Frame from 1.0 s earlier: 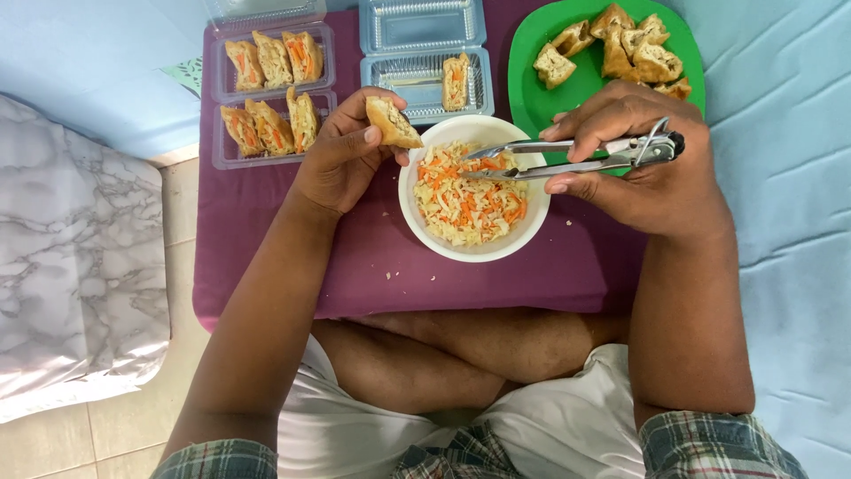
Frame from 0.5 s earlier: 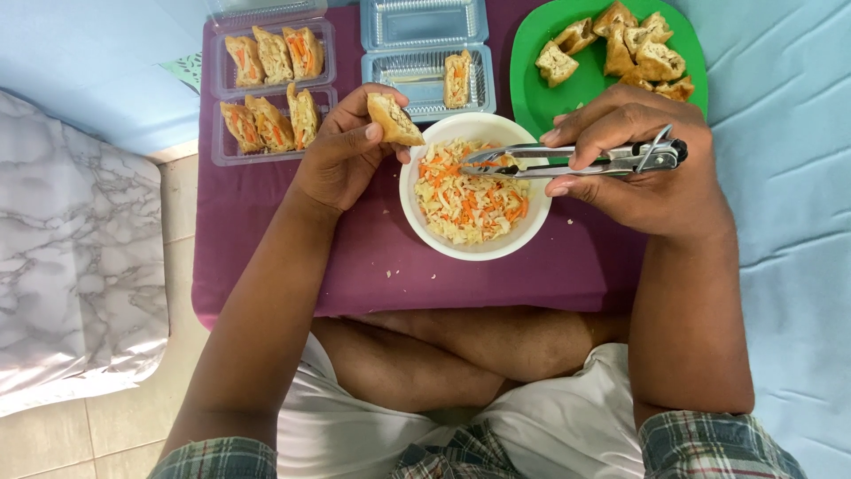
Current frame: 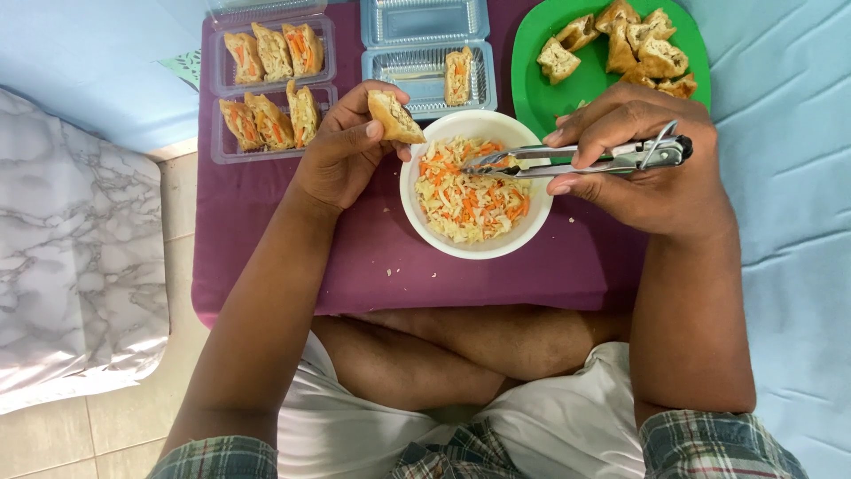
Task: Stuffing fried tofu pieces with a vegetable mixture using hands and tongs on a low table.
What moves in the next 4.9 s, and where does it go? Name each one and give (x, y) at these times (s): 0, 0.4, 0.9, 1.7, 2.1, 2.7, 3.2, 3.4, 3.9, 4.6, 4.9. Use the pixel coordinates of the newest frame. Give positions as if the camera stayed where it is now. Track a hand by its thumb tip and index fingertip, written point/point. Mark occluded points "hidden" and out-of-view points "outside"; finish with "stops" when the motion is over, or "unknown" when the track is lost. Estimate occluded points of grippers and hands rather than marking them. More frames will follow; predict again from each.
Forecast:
metal tongs: (577, 160) (584, 157) (595, 153) (577, 160) (575, 161) (586, 157) (609, 158) (569, 166) (590, 158) (610, 139) (627, 152)
right hand: (547, 196)/(582, 168) (549, 185)/(592, 160) (561, 191)/(604, 147) (544, 196)/(578, 168) (542, 195)/(578, 170) (553, 190)/(592, 158) (576, 219)/(604, 149) (531, 200)/(559, 166) (556, 219)/(582, 146) (579, 180)/(628, 124) (589, 203)/(633, 145)

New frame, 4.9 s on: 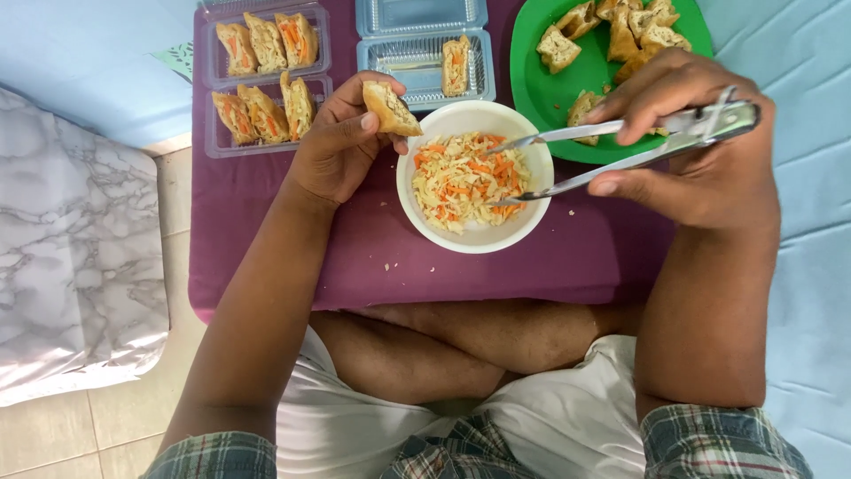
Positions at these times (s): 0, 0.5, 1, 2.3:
metal tongs: (628, 144) (612, 140) (561, 165) (552, 155)
right hand: (588, 196)/(633, 136) (578, 192)/(625, 127) (531, 208)/(557, 160) (517, 188)/(554, 162)

